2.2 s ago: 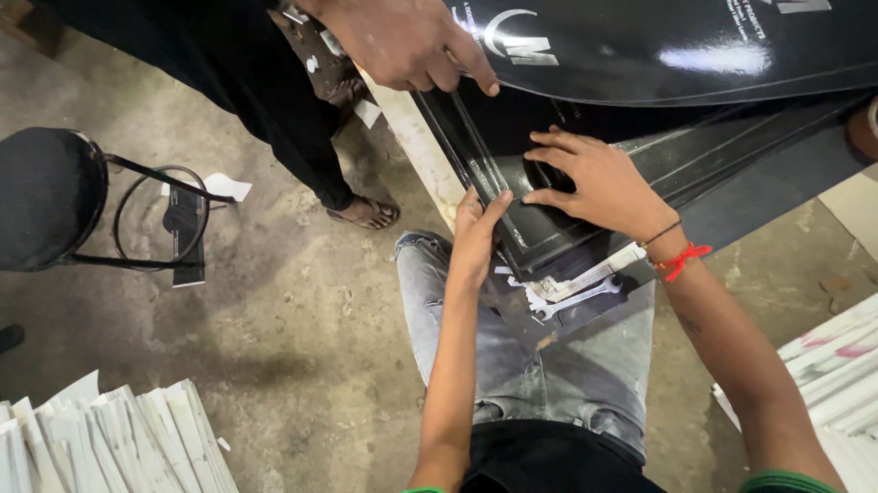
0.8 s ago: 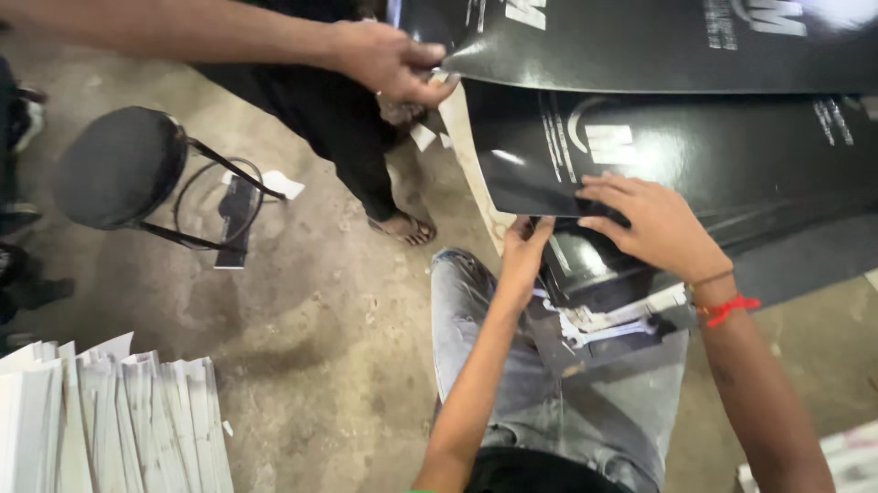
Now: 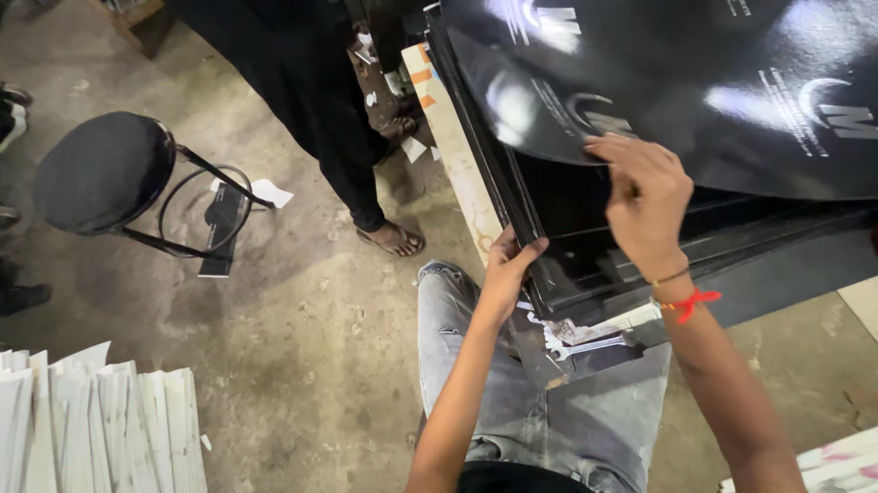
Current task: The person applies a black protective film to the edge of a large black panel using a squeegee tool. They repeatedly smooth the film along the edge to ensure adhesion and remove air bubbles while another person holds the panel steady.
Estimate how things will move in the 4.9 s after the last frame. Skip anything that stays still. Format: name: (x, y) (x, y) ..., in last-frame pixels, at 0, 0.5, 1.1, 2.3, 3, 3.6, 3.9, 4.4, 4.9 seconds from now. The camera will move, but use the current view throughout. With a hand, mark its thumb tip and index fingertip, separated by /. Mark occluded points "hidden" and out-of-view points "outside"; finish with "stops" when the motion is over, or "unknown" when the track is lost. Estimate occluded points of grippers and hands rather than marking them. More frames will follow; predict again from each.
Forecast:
glossy black printed sheet: (679, 89) (662, 116) (665, 136) (665, 136) (665, 136) hidden hidden hidden hidden
glossy black printed sheet: hidden hidden hidden (707, 201) (691, 184) (681, 133) (664, 125) (666, 135) (664, 127)
left hand: (543, 243)/(541, 226) (541, 243)/(541, 230) (540, 242)/(541, 226) (545, 237)/(543, 227) (544, 223)/(544, 220) (539, 230)/(542, 226) (537, 234)/(542, 229) stops
right hand: (614, 168)/(589, 151) (575, 223)/(564, 203) (557, 240)/(563, 213) (566, 235)/(562, 222) (565, 231)/(567, 214) (599, 174)/(589, 152) (550, 173)/(533, 153) (557, 228)/(561, 210) (555, 228)/(559, 213)

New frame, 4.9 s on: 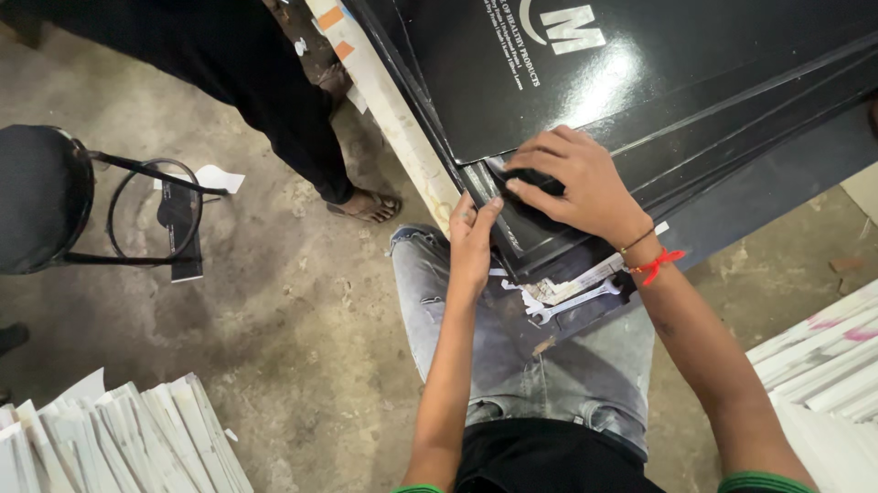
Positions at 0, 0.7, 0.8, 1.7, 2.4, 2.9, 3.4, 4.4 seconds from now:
glossy black printed sheet: (645, 130) (647, 98) (640, 76) (640, 78) (630, 75) (626, 68) (629, 60) hidden
glossy black printed sheet: hidden hidden hidden hidden hidden hidden (635, 116) (697, 38)
right hand: (513, 189)/(514, 171) (527, 172)/(531, 167) (528, 170)/(533, 164) (547, 144)/(545, 147) (503, 181)/(506, 162) (486, 150)/(489, 136) (505, 199)/(500, 164) (582, 50)/(584, 64)

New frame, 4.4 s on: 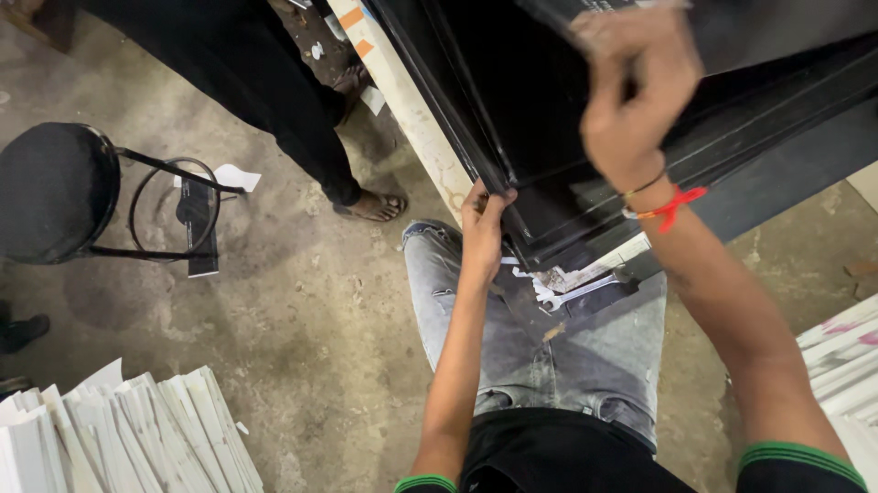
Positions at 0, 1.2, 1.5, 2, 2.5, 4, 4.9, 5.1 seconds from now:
glossy black printed sheet: (713, 30) (614, 66) (631, 54) hidden hidden hidden hidden hidden
glossy black printed sheet: hidden hidden hidden (635, 75) (622, 34) outside hidden hidden
glossy black printed sheet: hidden hidden hidden hidden hidden (652, 92) (638, 55) (659, 33)
left hand: (501, 195)/(507, 179) (509, 171)/(516, 171) (511, 178)/(516, 171) (507, 185)/(514, 176) (513, 186)/(516, 181) (503, 171)/(510, 161) (491, 180)/(504, 189) (502, 187)/(505, 187)
right hand: (604, 40)/(604, 53) (548, 191)/(549, 174) (552, 174)/(551, 156) (526, 187)/(534, 146) (634, 37)/(642, 57) (525, 198)/(533, 150) (562, 95)/(557, 105) (614, 28)/(604, 55)

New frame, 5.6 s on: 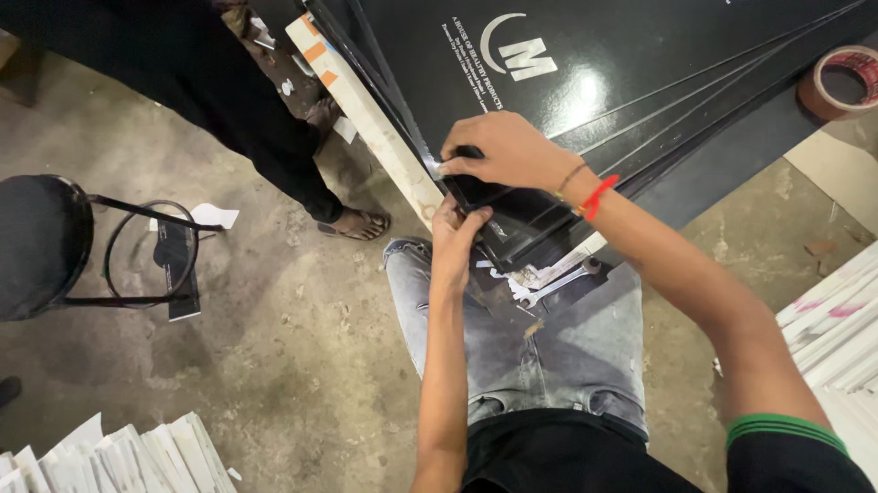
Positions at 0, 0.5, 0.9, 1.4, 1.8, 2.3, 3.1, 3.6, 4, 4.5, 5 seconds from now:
glossy black printed sheet: hidden (568, 125) (589, 110) (601, 67) (543, 92) (528, 85) (528, 85) hidden hidden hidden hidden
glossy black printed sheet: hidden hidden hidden hidden hidden hidden (576, 144) (594, 101) (588, 77) (527, 98) (518, 103)
left hand: (487, 206)/(481, 187) (488, 199)/(483, 185) (489, 209)/(483, 184) (492, 213)/(486, 190) (494, 213)/(487, 186) (498, 207)/(487, 186) (501, 222)/(487, 191) (505, 217)/(487, 190) (505, 219)/(496, 202) (506, 218)/(496, 199) (503, 208)/(496, 204)
right hand: (444, 169)/(452, 158) (515, 227)/(513, 189) (474, 214)/(486, 145) (481, 93)/(484, 102) (435, 157)/(439, 154) (513, 229)/(513, 190) (515, 199)/(517, 186) (542, 193)/(520, 163) (532, 129)/(500, 100) (508, 201)/(495, 163) (533, 233)/(518, 193)

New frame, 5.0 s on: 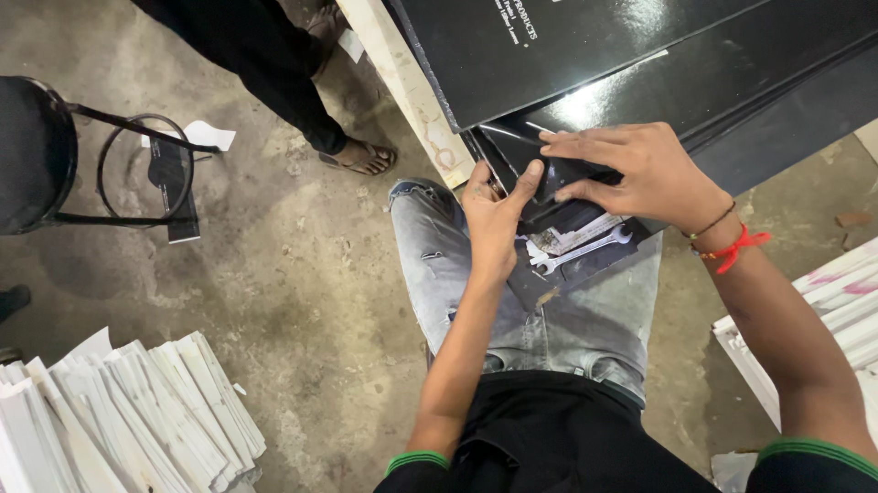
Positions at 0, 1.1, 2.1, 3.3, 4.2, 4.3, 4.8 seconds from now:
glossy black printed sheet: (645, 89) (648, 66) (590, 59) (550, 44) hidden hidden hidden
glossy black printed sheet: hidden hidden hidden (645, 88) (651, 41) (636, 47) (575, 77)
left hand: (530, 169)/(522, 163) (519, 185)/(513, 167) (530, 182)/(520, 166) (520, 180)/(516, 171) (535, 188)/(535, 180) (537, 191)/(538, 185) (539, 190)/(538, 177)
right hand: (563, 200)/(551, 152) (562, 169)/(560, 156) (512, 169)/(498, 126) (586, 162)/(580, 151) (674, 73)/(700, 71) (659, 85)/(673, 86) (544, 154)/(548, 143)

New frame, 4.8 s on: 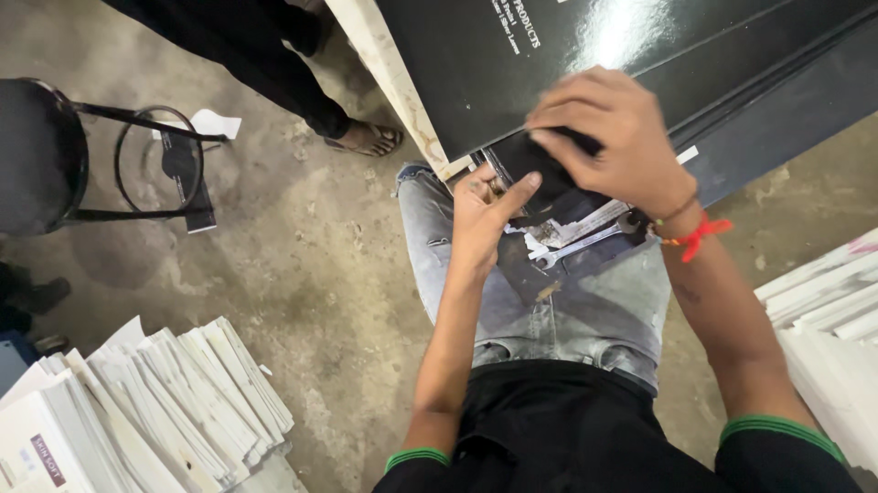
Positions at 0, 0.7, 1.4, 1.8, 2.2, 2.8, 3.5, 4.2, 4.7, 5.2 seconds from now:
glossy black printed sheet: (569, 55) (545, 60) hidden hidden hidden hidden hidden hidden hidden hidden
glossy black printed sheet: hidden (669, 80) (599, 80) (594, 66) (568, 63) (549, 67) (469, 51) hidden hidden hidden
glossy black printed sheet: hidden hidden hidden hidden hidden (565, 137) (596, 84) (602, 72) (577, 69) (568, 75)
left hand: (537, 180)/(535, 166) (516, 166)/(525, 174) outside/(602, 449) (563, 283)/(552, 243) (550, 186)/(512, 166) (520, 154)/(526, 160) (535, 157)/(534, 151) (528, 170)/(532, 164) (538, 164)/(534, 154) (537, 157)/(531, 145)
right hand: (538, 144)/(541, 131) (600, 132)/(604, 124) (614, 111)/(626, 118) (640, 83)/(666, 110) (542, 126)/(519, 103) (581, 109)/(583, 109) (567, 191)/(560, 143) (588, 144)/(566, 120) (554, 118)/(530, 83) (572, 164)/(583, 134)

